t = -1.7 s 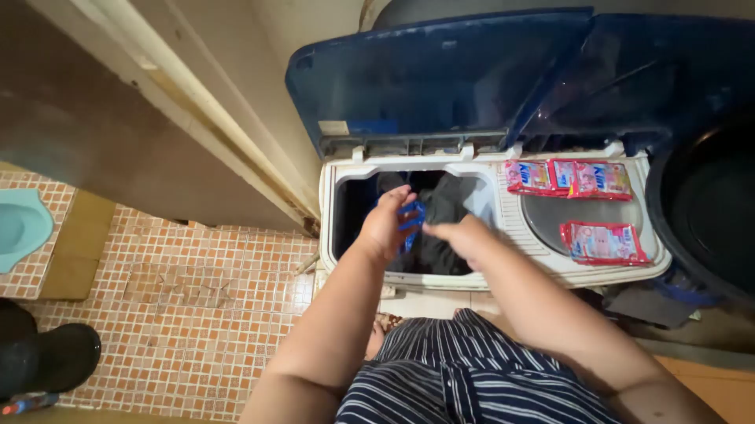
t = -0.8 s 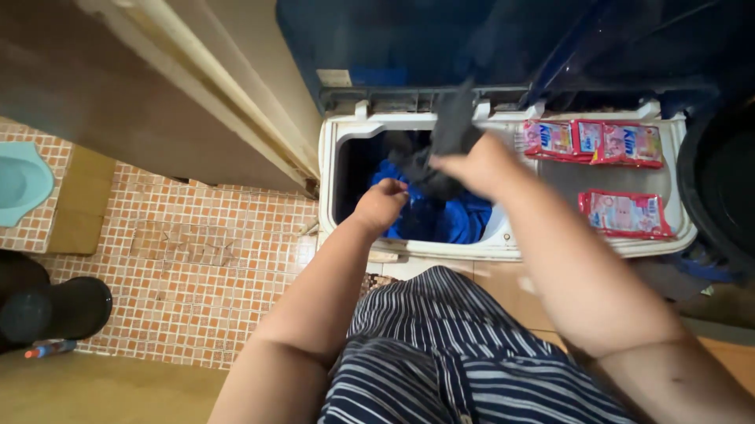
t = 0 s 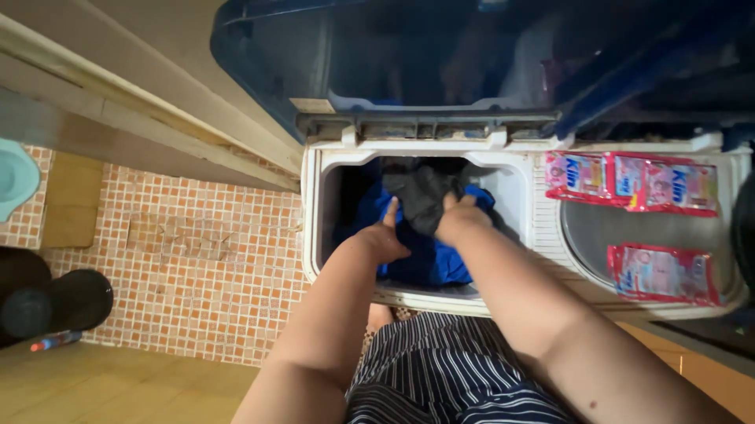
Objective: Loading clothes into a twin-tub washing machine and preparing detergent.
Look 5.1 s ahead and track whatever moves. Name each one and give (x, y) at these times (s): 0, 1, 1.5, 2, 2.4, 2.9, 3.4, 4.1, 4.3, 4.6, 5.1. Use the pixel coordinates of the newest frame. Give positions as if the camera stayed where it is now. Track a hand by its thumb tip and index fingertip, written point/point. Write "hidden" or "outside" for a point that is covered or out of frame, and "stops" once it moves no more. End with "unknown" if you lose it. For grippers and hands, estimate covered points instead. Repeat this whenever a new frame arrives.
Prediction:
dark grey garment: (422, 196) hidden hidden hidden (464, 163) stops
bright blue garment: (425, 244) (408, 223) (408, 215) (422, 222) (425, 224) (436, 237) (444, 221) (454, 219) (454, 221) (452, 227) (445, 230)
left hand: (409, 255)/(392, 198) (395, 230)/(389, 211) (399, 225)/(397, 208) (399, 227)/(397, 212) (406, 225)/(407, 208) (440, 184)/(437, 152) (438, 112)/(438, 106) (413, 101)/(436, 93) (418, 107)/(438, 106) (410, 109)/(429, 99) (417, 121)/(428, 116)
right hand: (433, 223)/(447, 188) (422, 130)/(405, 132) (434, 118)/(413, 115) (417, 167)/(414, 166) (435, 203)/(427, 177) (453, 197)/(454, 176) (452, 192)/(452, 185) (459, 192)/(456, 187) (462, 195)/(456, 188) (458, 199)/(454, 192) (453, 201)/(448, 196)

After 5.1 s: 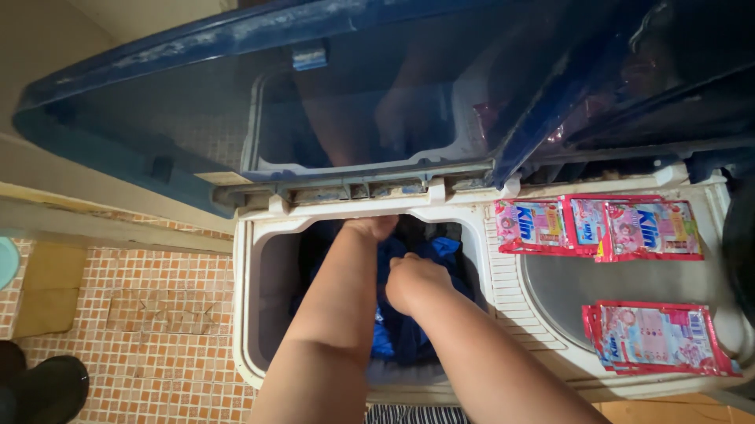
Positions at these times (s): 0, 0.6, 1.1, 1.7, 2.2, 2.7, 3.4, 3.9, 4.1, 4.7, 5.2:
bright blue garment: (403, 306) (382, 304) (368, 299) (353, 300) (354, 299) (357, 297) (368, 310) stops
left hand: (373, 186)/(384, 181) (356, 260)/(356, 247) (344, 284)/(352, 266) (336, 296)/(344, 280) (338, 300)/(346, 283) (338, 300)/(346, 284) (338, 297)/(341, 270) (309, 364)/(310, 316) (309, 367)/(307, 323) (301, 360)/(306, 344) (298, 377)/(294, 356)
right hand: (401, 277)/(399, 270) (372, 290)/(374, 278) (380, 194)/(369, 200) (349, 187)/(358, 179) (345, 198)/(353, 186) (376, 172)/(361, 171) (371, 244)/(371, 237) (388, 356)/(381, 322) (390, 367)/(388, 331) (369, 357)/(359, 339) (383, 362)/(373, 337)

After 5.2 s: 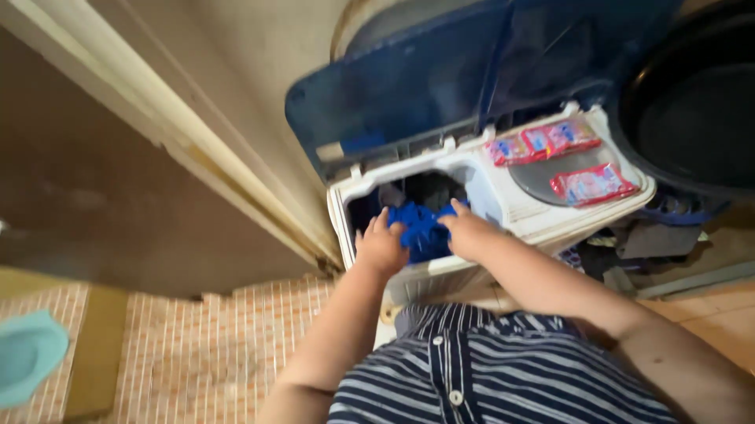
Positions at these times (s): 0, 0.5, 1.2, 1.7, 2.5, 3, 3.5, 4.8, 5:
red-edged detergent sachets with pale back label: (592, 185) (592, 185) (592, 185) (584, 191) (626, 127) outside outside outside outside
left hand: (405, 243)/(402, 226) (447, 240)/(444, 213) (550, 192)/(527, 185) (563, 193)/(546, 189) (583, 130)/(577, 125) outside outside outside outside
right hand: (451, 239)/(441, 222) (483, 236)/(466, 215) (614, 185)/(621, 166) (598, 188)/(597, 178) (655, 129)/(651, 122) outside outside outside outside

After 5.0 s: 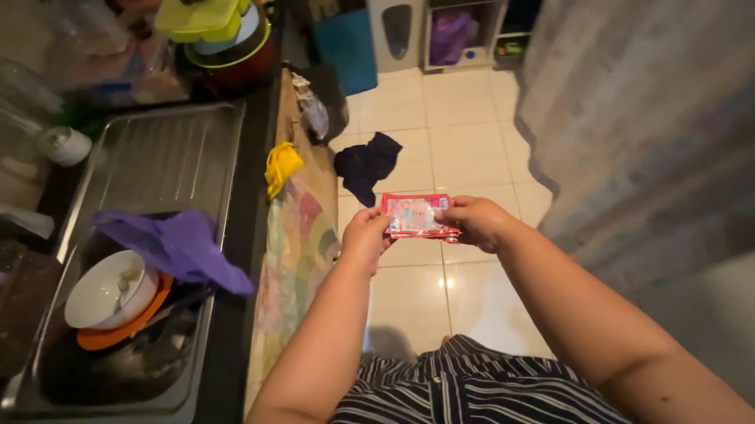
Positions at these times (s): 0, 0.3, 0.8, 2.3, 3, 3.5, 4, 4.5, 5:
red-edged detergent sachets with pale back label: (418, 217) (388, 164) (351, 89) (309, 81) (317, 82) (323, 87) (318, 86) hidden hidden
left hand: (389, 215)/(385, 209) (361, 164)/(362, 163) (334, 144)/(338, 147) (320, 127)/(326, 127) (315, 134)/(320, 132) (319, 134)/(321, 136) (323, 126)/(324, 129) (273, 74)/(257, 60) (276, 296)/(241, 306)
right hand: (439, 215)/(438, 211) (400, 161)/(401, 160) (359, 93)/(363, 92) (320, 98)/(307, 78) (317, 87)/(323, 82) (317, 95)/(327, 83) (326, 101)/(332, 84) (294, 68)/(271, 54) (248, 247)/(218, 258)

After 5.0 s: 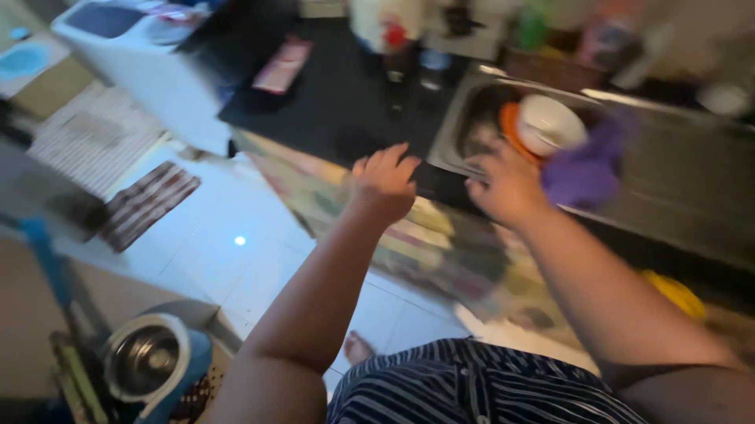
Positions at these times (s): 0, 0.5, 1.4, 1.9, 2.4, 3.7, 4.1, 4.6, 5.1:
strip of pink Klin detergent sachets: hidden hidden (178, 9) (178, 9) (178, 9) (168, 7) (181, 24) (165, 21) (161, 8)
left hand: (411, 187)/(416, 162) (215, 188)/(210, 161) (105, 87)/(93, 68) (84, 50)/(81, 30) (116, 35)/(121, 18) (162, 5)/outside (163, 13)/(169, 17) (153, 12)/(160, 18) outside/(156, 4)
right hand: (469, 184)/(470, 160) (251, 179)/(248, 155) (121, 89)/(111, 76) (104, 48)/(98, 31) (143, 23)/(148, 7) (159, 22)/(184, 3) (191, 28)/(211, 28) (167, 18)/(189, 21) (164, 7)/(179, 8)

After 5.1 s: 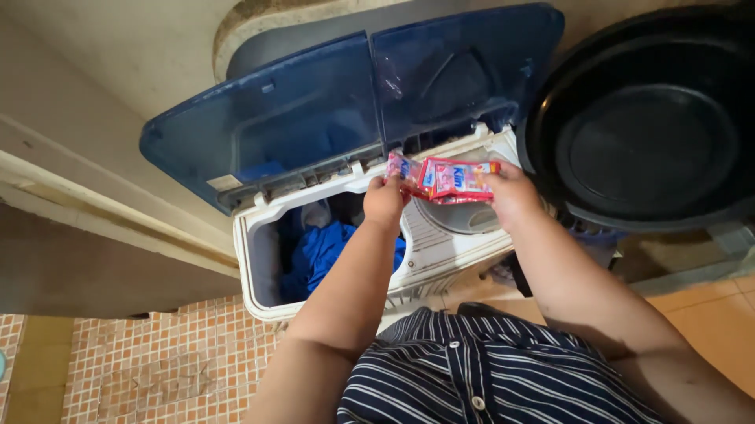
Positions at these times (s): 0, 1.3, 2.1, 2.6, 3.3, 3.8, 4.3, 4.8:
strip of pink Klin detergent sachets: (441, 178) (503, 109) (612, 111) (601, 140) (568, 164) (576, 160) stops
left hand: (395, 174)/(399, 177) (454, 112)/(455, 117) (567, 90)/(567, 94) (581, 114)/(578, 113) (569, 127)/(565, 139) (585, 134)/(564, 124) (534, 122)/(518, 110) (445, 144)/(427, 131)
right hand: (478, 175)/(482, 161) (560, 95)/(555, 78) (667, 120)/(684, 102) (638, 157)/(640, 149) (601, 165)/(594, 169) (604, 159)/(608, 154) (552, 127)/(544, 119) (469, 137)/(458, 122)

